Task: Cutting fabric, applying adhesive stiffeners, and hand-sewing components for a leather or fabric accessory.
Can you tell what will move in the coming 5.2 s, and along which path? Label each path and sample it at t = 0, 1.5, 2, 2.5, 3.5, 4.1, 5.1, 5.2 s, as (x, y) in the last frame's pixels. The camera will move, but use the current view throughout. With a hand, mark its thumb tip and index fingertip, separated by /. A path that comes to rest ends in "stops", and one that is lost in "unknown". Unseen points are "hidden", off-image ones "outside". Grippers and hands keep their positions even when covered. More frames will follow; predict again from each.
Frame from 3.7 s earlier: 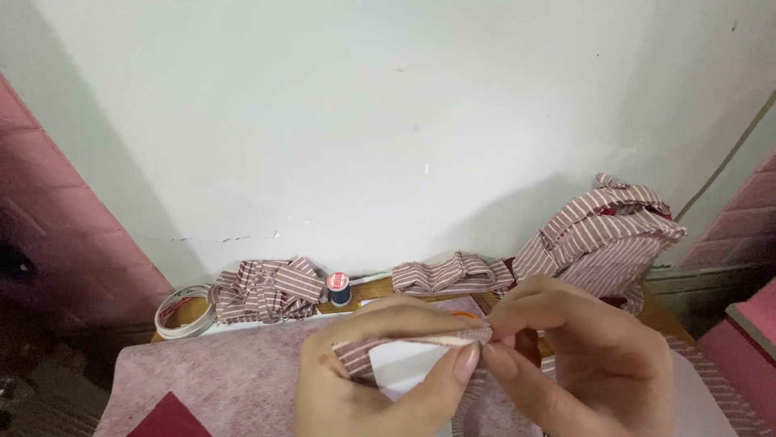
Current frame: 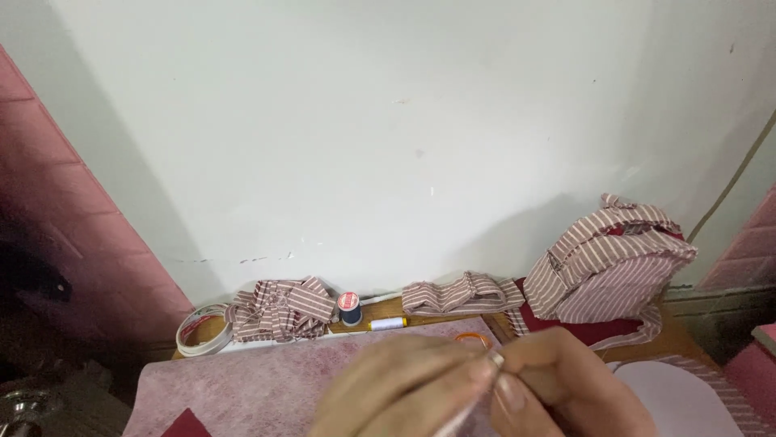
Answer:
striped fabric strip with white stiffener: (467, 407) (398, 390) (336, 380) (396, 393) (410, 404) (419, 405) (411, 401) (410, 404)
sewing needle with white thread: (498, 368) hidden hidden hidden (508, 415) (501, 396) stops
left hand: (488, 396)/(496, 368) (413, 336)/(406, 324) (329, 304)/(323, 285) (437, 399)/(434, 377) (469, 426)/(465, 407) (485, 420)/(496, 406) (466, 414)/(466, 391) (471, 417)/(472, 396)

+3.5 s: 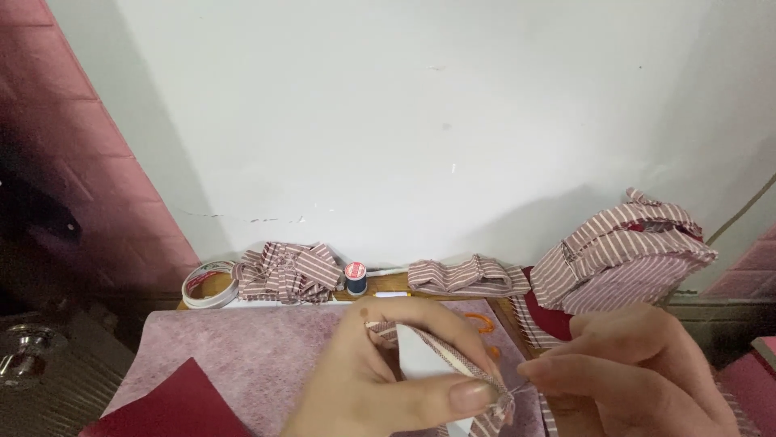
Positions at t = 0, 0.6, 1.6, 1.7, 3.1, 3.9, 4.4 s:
striped fabric strip with white stiffener: (434, 364) (442, 366) (435, 361) (435, 364) (439, 359) (444, 373) (470, 337)
sewing needle with white thread: (521, 386) (516, 368) (515, 367) (519, 368) (498, 324) (518, 355) (514, 351)
left hand: (494, 389)/(487, 372) (511, 384)/(519, 374) (491, 377)/(489, 357) (497, 380)/(496, 362) (493, 338)/(485, 329) (507, 364)/(446, 312) (561, 369)/(515, 358)
right hand: (540, 394)/(528, 369) (549, 367)/(533, 353) (551, 412)/(532, 360) (558, 418)/(535, 355) (517, 342)/(510, 326) (552, 374)/(535, 353) (540, 389)/(531, 372)

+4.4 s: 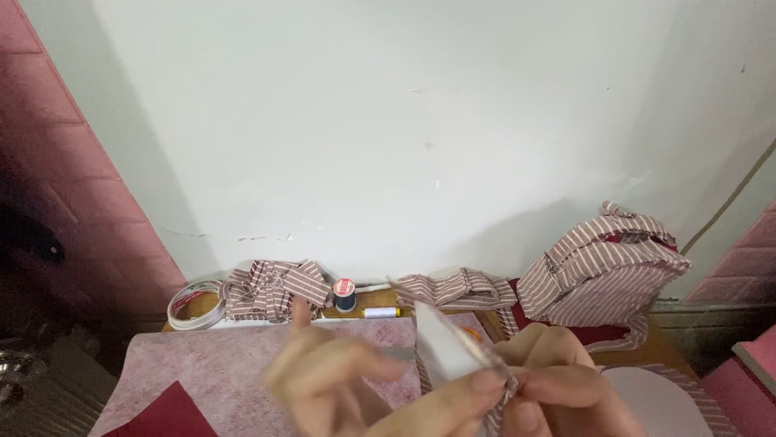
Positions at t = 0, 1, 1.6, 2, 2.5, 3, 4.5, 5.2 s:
striped fabric strip with white stiffener: (451, 352) (508, 329) (511, 332) (500, 333) (497, 338) (499, 324) (466, 381) (473, 407)
sewing needle with white thread: (496, 364) (486, 355) (491, 366) (496, 383) (512, 387) (512, 369) hidden (495, 310)
left hand: (533, 380)/(490, 371) (474, 347)/(469, 337) (478, 350)/(471, 352) (486, 372)/(484, 362) (497, 392)/(493, 371) (491, 382)/(505, 366) (477, 309)/(477, 305) (488, 323)/(486, 319)
right hand: (521, 401)/(512, 384) (513, 381)/(500, 372) (509, 417)/(495, 384) (513, 416)/(503, 408) (511, 410)/(511, 408) (515, 387)/(519, 382) (500, 311)/(491, 286) (520, 298)/(508, 314)

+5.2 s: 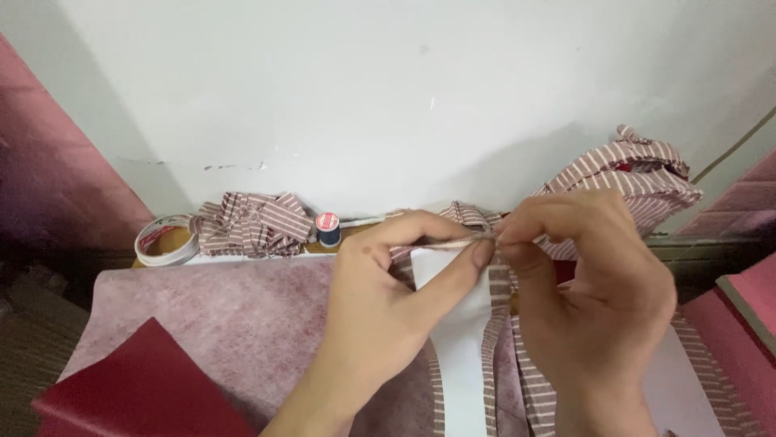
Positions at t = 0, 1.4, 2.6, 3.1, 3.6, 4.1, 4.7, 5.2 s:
striped fabric strip with white stiffener: (463, 340) (461, 332) (378, 279) (347, 277) (426, 314) (410, 302) (447, 318) (447, 302)
sewing needle with white thread: (495, 237) (521, 263) hidden hidden hidden (521, 266) (711, 237) (699, 237)
left hand: (486, 251)/(484, 247) (495, 270)/(484, 274) (360, 173)/(363, 179) (331, 160)/(332, 171) (487, 292)/(490, 282) (468, 267)/(466, 264) (498, 308)/(503, 278) (483, 297)/(499, 235)
right hand: (524, 223)/(509, 240) (529, 246)/(529, 264) unknown

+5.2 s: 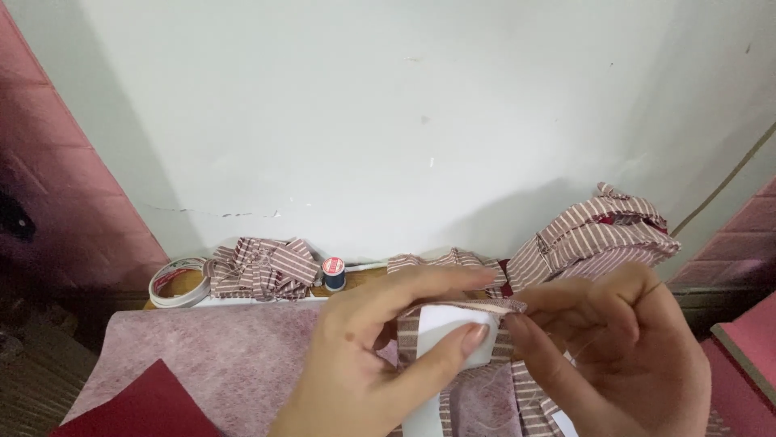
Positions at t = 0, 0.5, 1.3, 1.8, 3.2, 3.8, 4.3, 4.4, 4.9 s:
striped fabric strip with white stiffener: (451, 340) (477, 360) (447, 342) (450, 342) (437, 344) (439, 356) (473, 373) (516, 321) (470, 351)
sewing needle with white thread: (656, 285) (660, 285) (645, 296) (645, 278) (507, 337) (518, 332) (520, 329) (521, 328) (510, 301)
left hand: (481, 333)/(492, 282) (476, 337)/(492, 339) (502, 321)/(487, 305) (494, 311)/(498, 291) (479, 320)/(473, 301) (491, 324)/(485, 312) (488, 350)/(521, 322) (500, 340)/(520, 321) (468, 329)/(508, 314)
right hand: (518, 333)/(603, 344) (528, 345)/(609, 346) (506, 340)/(590, 349) (523, 334)/(607, 335) (542, 359)/(529, 340) (526, 366)/(520, 362) (525, 352)/(518, 353) (517, 347)/(514, 347) (520, 321)/(508, 331)

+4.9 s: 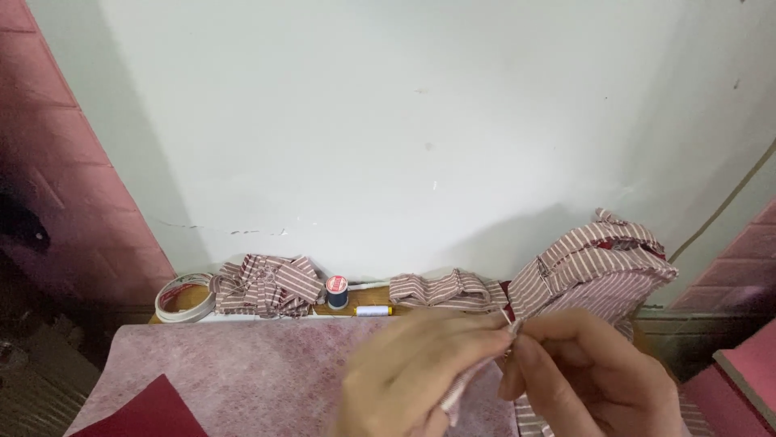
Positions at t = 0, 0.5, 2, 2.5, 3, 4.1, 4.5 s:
striped fabric strip with white stiffener: (470, 374) (473, 379) (412, 369) (382, 367) (427, 407) outside (453, 426)
sewing needle with white thread: (509, 325) (508, 338) hidden hidden hidden (553, 404) (533, 380)
left hand: (468, 352)/(506, 339) (493, 351)/(511, 351) (416, 303)/(420, 288) (400, 288)/(402, 283) (481, 400)/(495, 391) outside (522, 423)/(518, 408)
right hand: (518, 345)/(507, 355) (535, 343)/(529, 332) unknown

